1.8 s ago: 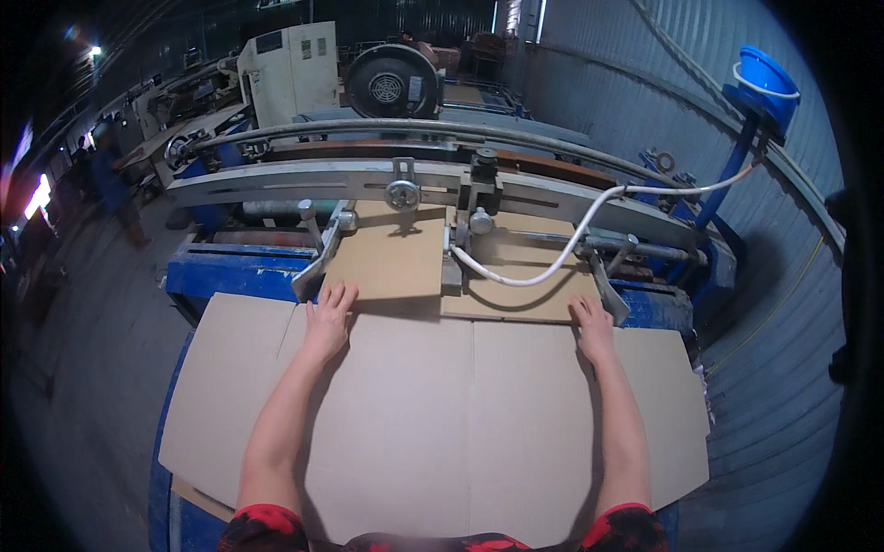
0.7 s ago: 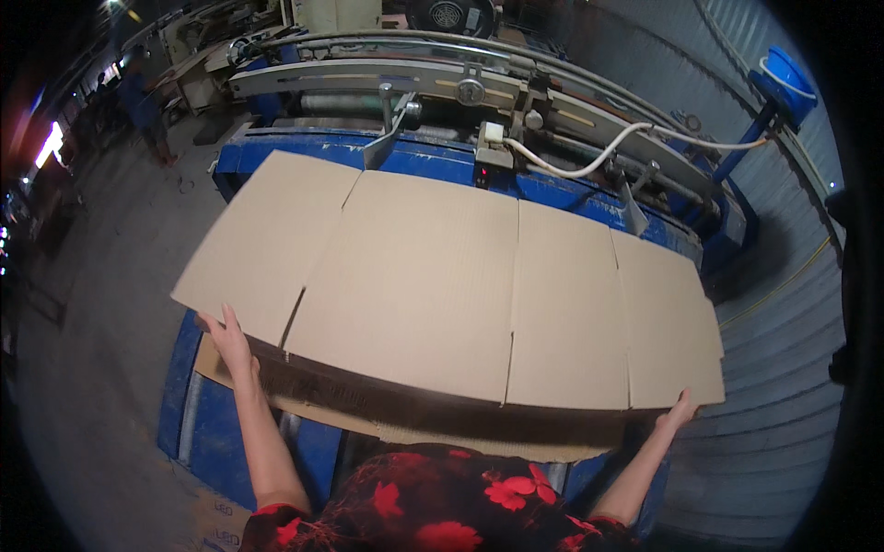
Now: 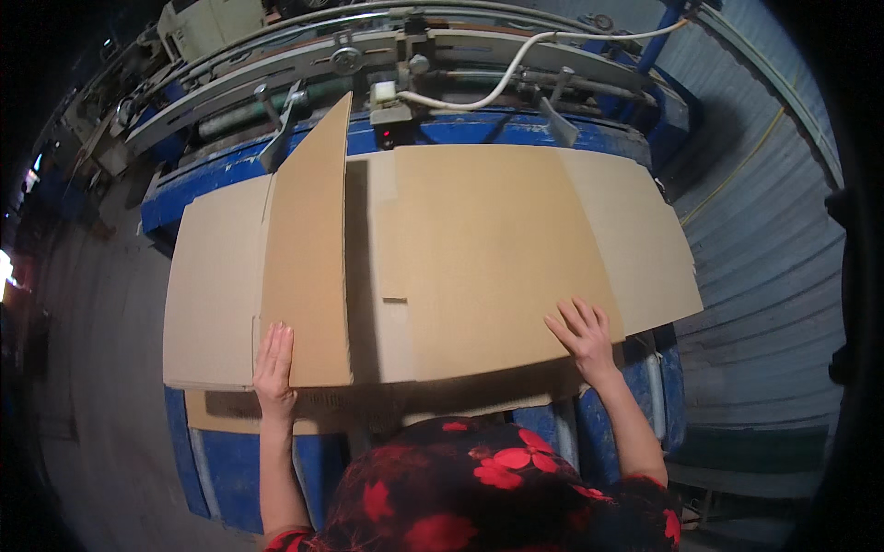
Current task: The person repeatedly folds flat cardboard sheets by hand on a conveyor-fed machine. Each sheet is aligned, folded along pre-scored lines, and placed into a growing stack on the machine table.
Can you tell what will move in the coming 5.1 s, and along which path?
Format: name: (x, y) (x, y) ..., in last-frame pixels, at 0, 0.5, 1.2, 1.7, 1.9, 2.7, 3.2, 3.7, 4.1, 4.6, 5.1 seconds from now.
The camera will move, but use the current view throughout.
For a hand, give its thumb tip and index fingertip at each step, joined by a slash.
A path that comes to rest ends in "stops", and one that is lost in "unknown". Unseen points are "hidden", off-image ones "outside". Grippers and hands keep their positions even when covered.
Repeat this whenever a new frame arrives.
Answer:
cardboard box sheet: (435, 262) (444, 166) (389, 74) (389, 74) (389, 74) hidden hidden hidden hidden hidden hidden
cardboard box sheet: (214, 290) (214, 290) (214, 290) (397, 255) (385, 268) (449, 219) (416, 122) (375, 81) (375, 81) hidden hidden
cardboard box sheet: hidden hidden hidden hidden hidden (412, 286) (412, 286) (412, 286) (402, 266) (414, 249) (440, 252)
left hand: (291, 358)/(287, 328) (300, 250)/(319, 219) (285, 240)/(280, 218) (198, 366)/(186, 373) (172, 356)/(155, 352) (295, 316)/(315, 282) (307, 195)/(327, 164) (207, 346)/(176, 344) (188, 370)/(191, 369) (177, 345)/(167, 334) (297, 347)/(302, 314)
right hand: (575, 338)/(555, 314) (555, 233)/(528, 213) (582, 184)/(578, 159) (675, 297)/(689, 305) (693, 288)/(698, 290) (574, 289)/(548, 266) (534, 171)/(512, 153) (657, 248)/(675, 243) (685, 289)/(681, 292) (672, 288)/(678, 278) (567, 319)/(543, 300)

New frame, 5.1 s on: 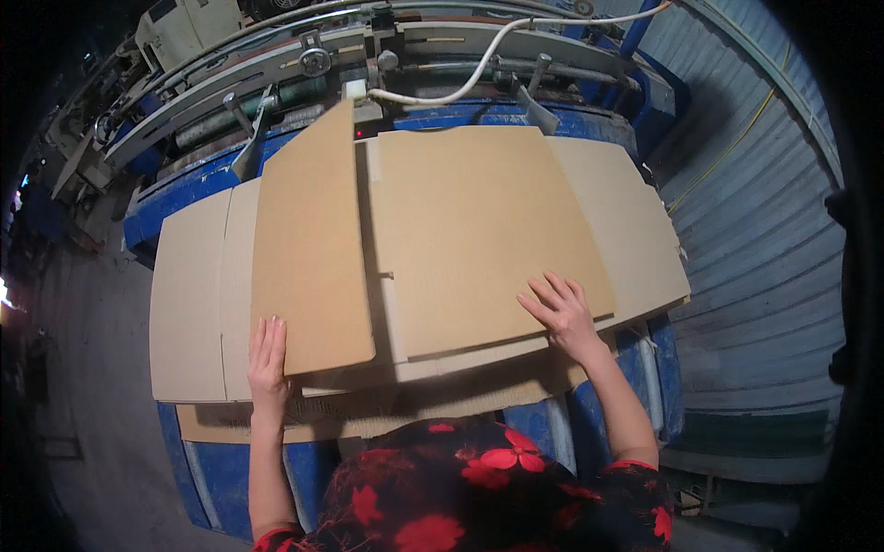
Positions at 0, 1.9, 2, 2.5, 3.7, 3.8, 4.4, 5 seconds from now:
cardboard box sheet: (193, 304) (367, 277) (370, 275) (404, 279) (362, 94) (349, 72) (349, 72) hidden
left hand: (279, 356)/(280, 323) (167, 378)/(171, 372) (163, 378)/(166, 372) (274, 384)/(264, 355) (297, 176)/(300, 148) (293, 200)/(288, 174) (180, 385)/(185, 383) (175, 367)/(168, 356)
right hand: (551, 313)/(524, 295) (662, 273)/(661, 263) (654, 272)/(652, 262) (566, 345)/(545, 317) (505, 142)/(485, 121) (526, 152)/(513, 128) (657, 285)/(658, 282) (644, 291)/(651, 276)

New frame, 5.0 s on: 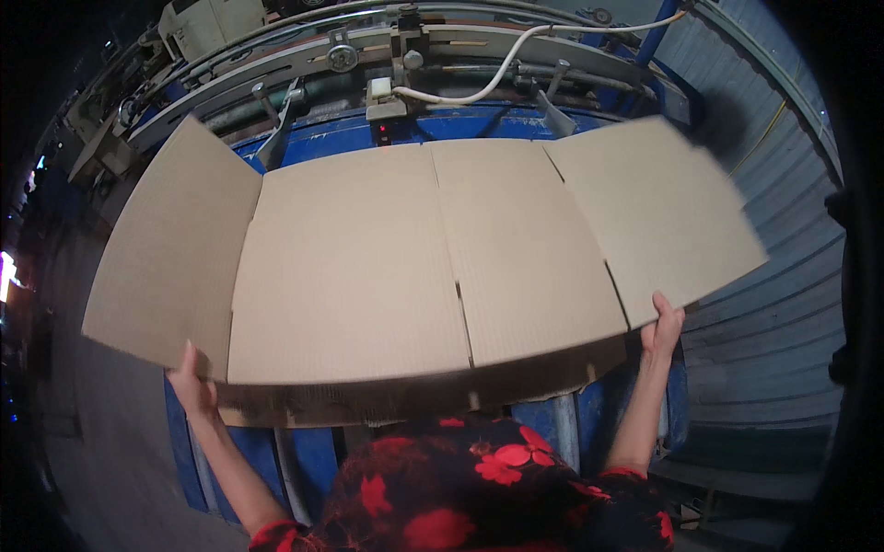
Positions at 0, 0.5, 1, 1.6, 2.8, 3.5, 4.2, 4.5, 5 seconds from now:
cardboard box sheet: (421, 259) (432, 214) (412, 141) (401, 85) hidden hidden hidden hidden hidden
cardboard box sheet: hidden (427, 343) (427, 343) (404, 245) (431, 264) (431, 159) (383, 72) (383, 72) hidden
cardboard box sheet: hidden hidden hidden hidden hidden (423, 315) (423, 315) (403, 255) (397, 249)
left hand: (188, 342)/(181, 333) (290, 306)/(305, 273) (309, 199)/(324, 172) (201, 364)/(180, 367) (244, 377)/(229, 357) (299, 266)/(316, 232) (243, 295)/(221, 278) (215, 364)/(198, 376) (173, 358)/(162, 355)
right hand: (654, 293)/(661, 279) (574, 285)/(549, 264) (540, 179)/(518, 163) (672, 298)/(689, 294) (637, 325)/(646, 304) (562, 231)/(538, 211) (625, 227)/(637, 201) (661, 294)/(669, 294) (693, 289)/(693, 283)

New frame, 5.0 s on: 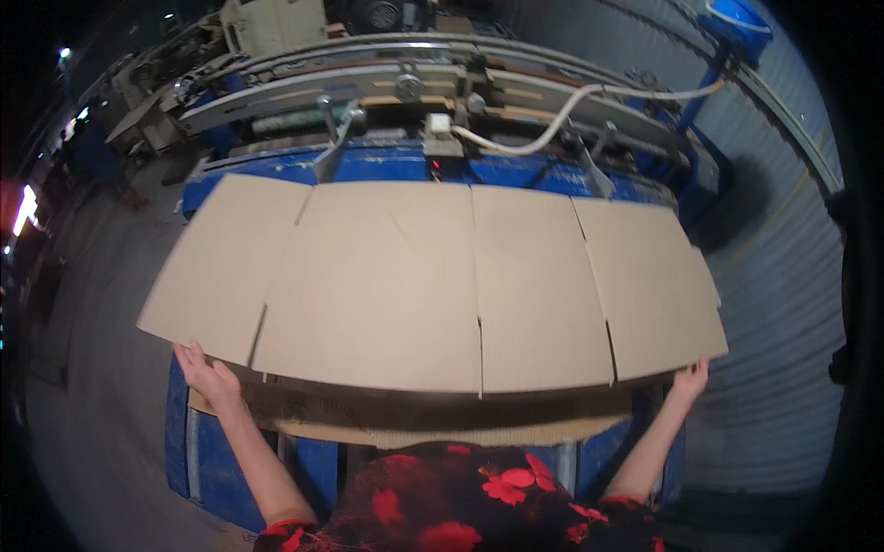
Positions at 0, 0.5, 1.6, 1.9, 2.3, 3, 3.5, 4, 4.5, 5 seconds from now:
cardboard box sheet: (442, 283) (463, 304) (469, 203) (460, 160) (459, 127) hidden hidden hidden hidden hidden
cardboard box sheet: hidden (450, 290) (450, 290) (450, 290) (450, 290) (445, 281) (455, 297) (471, 214) (461, 146) (461, 146)
cardboard box sheet: hidden hidden hidden hidden hidden hidden (233, 282) (233, 282) (233, 282) (420, 283)
left hand: (194, 343)/(181, 337) (264, 375)/(250, 352) (336, 255)/(355, 228) (358, 197)/(371, 174) (242, 323)/(220, 307) (197, 324)/(155, 321) (286, 370)/(271, 345) (331, 271)/(356, 241) (364, 209)/(371, 185) (225, 356)/(208, 364)
right hand: (702, 353)/(703, 347) (630, 384)/(641, 364) (583, 268)/(560, 250) (568, 208)/(553, 192) (668, 306)/(681, 287) (693, 347)/(701, 345) (622, 387)/(623, 361) (601, 286)/(584, 264) (600, 218)/(591, 196) (681, 365)/(681, 367)

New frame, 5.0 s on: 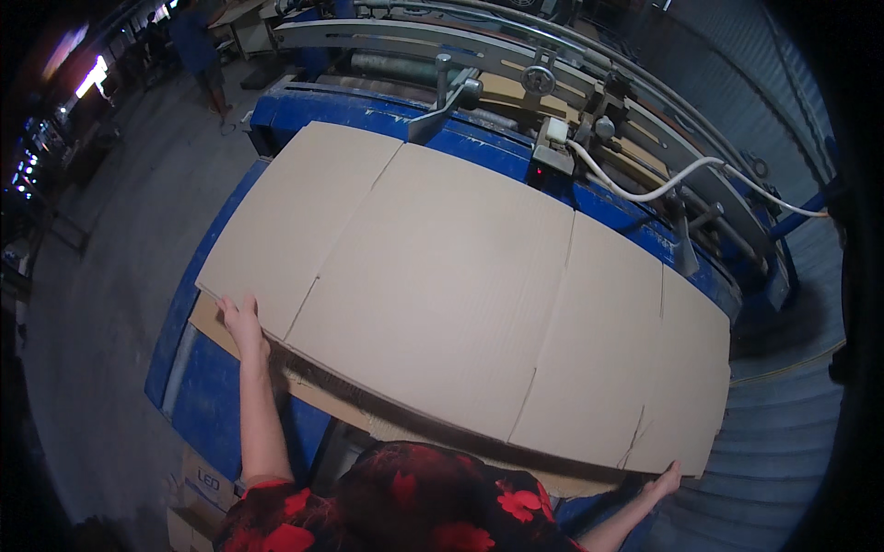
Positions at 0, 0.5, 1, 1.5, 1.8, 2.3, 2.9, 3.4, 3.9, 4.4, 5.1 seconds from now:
cardboard box sheet: (483, 297) (508, 313) (540, 345) (583, 309) (585, 236) (569, 137) (569, 137) hidden hidden hidden hidden
cardboard box sheet: hidden hidden hidden (481, 404) (481, 404) (481, 404) (473, 300) (471, 310) (532, 326) (562, 341) (561, 187)
left hand: (247, 292)/(227, 292) (237, 273)/(225, 267) (244, 269)/(244, 251) (371, 302)/(396, 277) (401, 232)/(431, 210) (433, 202)/(442, 179) (261, 287)/(238, 287) (251, 272)/(231, 276) (237, 255)/(245, 245) (357, 328)/(367, 296) (445, 187)/(472, 164)
right hand: (677, 461)/(675, 462) (679, 450)/(680, 446) (679, 455)/(691, 444) (629, 416)/(626, 386) (641, 353)/(634, 322) (670, 304)/(672, 276) (685, 452)/(682, 451) (691, 455)/(695, 454) (676, 440)/(679, 430) (620, 450)/(622, 424) (660, 289)/(652, 264)

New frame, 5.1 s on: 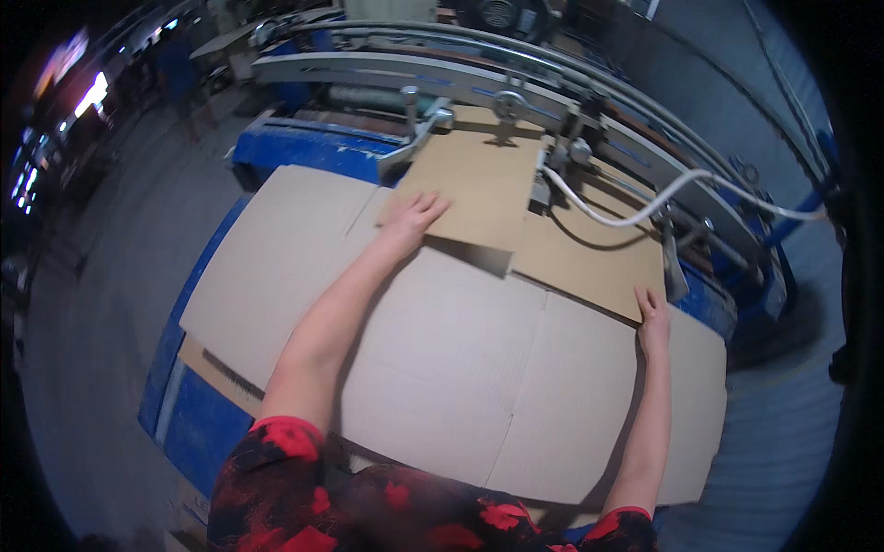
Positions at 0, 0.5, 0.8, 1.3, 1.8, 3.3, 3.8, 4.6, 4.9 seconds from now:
cardboard box sheet: (532, 221) (524, 153) (524, 153) hidden hidden hidden hidden hidden hidden
cardboard box sheet: (463, 359) (463, 359) (441, 334) (473, 344) (497, 381) (546, 154) (546, 154) hidden hidden
cardboard box sheet: hidden hidden hidden hidden (264, 276) (264, 276) (397, 339) (457, 371) (496, 366)
left hand: (418, 224)/(444, 199) (231, 346)/(204, 332) (230, 336)/(224, 332) (213, 308)/(213, 294) (294, 382)/(295, 357) (305, 285)/(298, 259) (219, 333)/(222, 328) (271, 388)/(272, 371) (300, 383)/(296, 350)
right hand: (648, 314)/(639, 289) (690, 467)/(708, 464) (676, 481)/(674, 480) (683, 466)/(683, 457) (598, 500)/(605, 478) (683, 395)/(698, 378) (683, 476)/(679, 471) (635, 504)/(639, 489) (585, 490)/(578, 463)

